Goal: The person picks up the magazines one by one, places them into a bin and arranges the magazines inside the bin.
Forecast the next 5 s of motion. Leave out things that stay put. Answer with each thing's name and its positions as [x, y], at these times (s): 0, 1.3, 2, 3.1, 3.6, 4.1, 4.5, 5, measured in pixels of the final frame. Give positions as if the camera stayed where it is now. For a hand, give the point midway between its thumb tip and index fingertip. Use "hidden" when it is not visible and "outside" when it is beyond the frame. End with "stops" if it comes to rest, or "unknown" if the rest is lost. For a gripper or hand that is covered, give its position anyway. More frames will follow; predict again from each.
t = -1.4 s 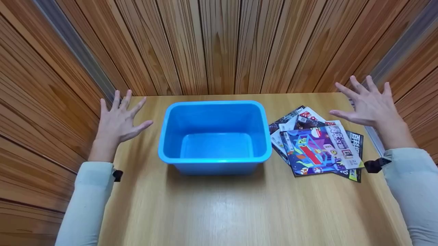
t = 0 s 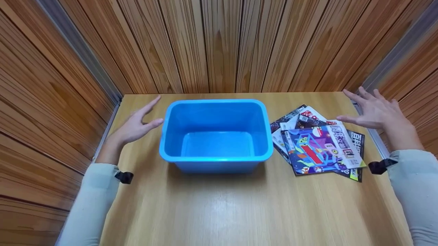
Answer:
left hand: [164, 108] [174, 120] stops
right hand: [346, 103] [343, 120] [340, 130] [335, 139] [335, 140] [335, 141] [336, 138] [336, 133]

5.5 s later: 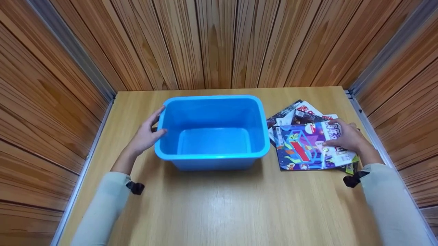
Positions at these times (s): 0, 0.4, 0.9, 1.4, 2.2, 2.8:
purple cartoon-cover magazine: [314, 146] [312, 144] [304, 142] [299, 141] [296, 138] [302, 133]
right hand: [329, 131] [331, 128] [325, 128] [319, 128] [317, 126] [323, 120]

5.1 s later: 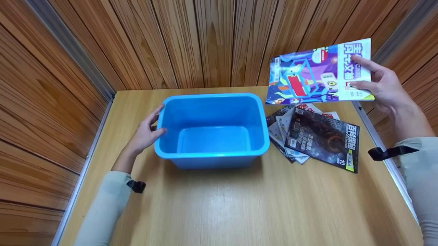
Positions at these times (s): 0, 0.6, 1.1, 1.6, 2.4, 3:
left hand: [168, 117] [185, 120] [195, 109] [208, 93] [228, 73] [244, 58]

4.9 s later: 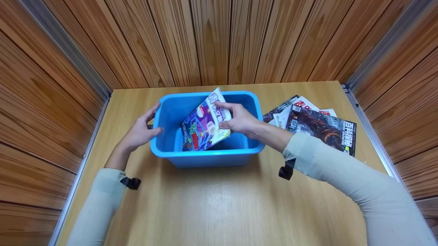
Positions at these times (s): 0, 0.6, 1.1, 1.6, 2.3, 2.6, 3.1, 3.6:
purple cartoon-cover magazine: [205, 123] [204, 125] [208, 129] [211, 131] [212, 137] stops
right hand: [219, 113] [215, 116] [221, 124] [230, 128] [232, 127] [232, 124] [241, 117] [256, 107]

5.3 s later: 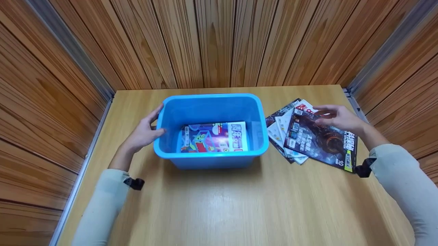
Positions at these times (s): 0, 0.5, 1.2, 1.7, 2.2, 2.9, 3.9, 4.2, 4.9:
dark sci-fi-cover magazine: [321, 140] [321, 140] [321, 140] [321, 140] [321, 140] [322, 139] [324, 138] [325, 136] [314, 125]
right hand: [318, 114] [335, 116] [350, 118] [349, 127] unknown

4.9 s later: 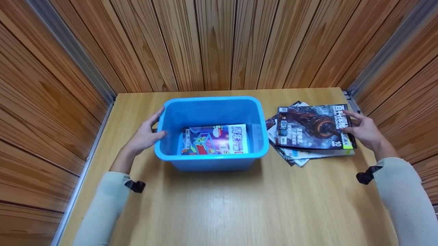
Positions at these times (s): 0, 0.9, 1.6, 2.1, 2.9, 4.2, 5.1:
dark sci-fi-cover magazine: [314, 127] [314, 127] [314, 122] [315, 121] [314, 121] [327, 101] [327, 100]
left hand: [168, 119] [178, 119] unknown
right hand: [347, 120] [342, 119] [340, 116] [339, 113] [338, 114] [353, 95] [354, 94]

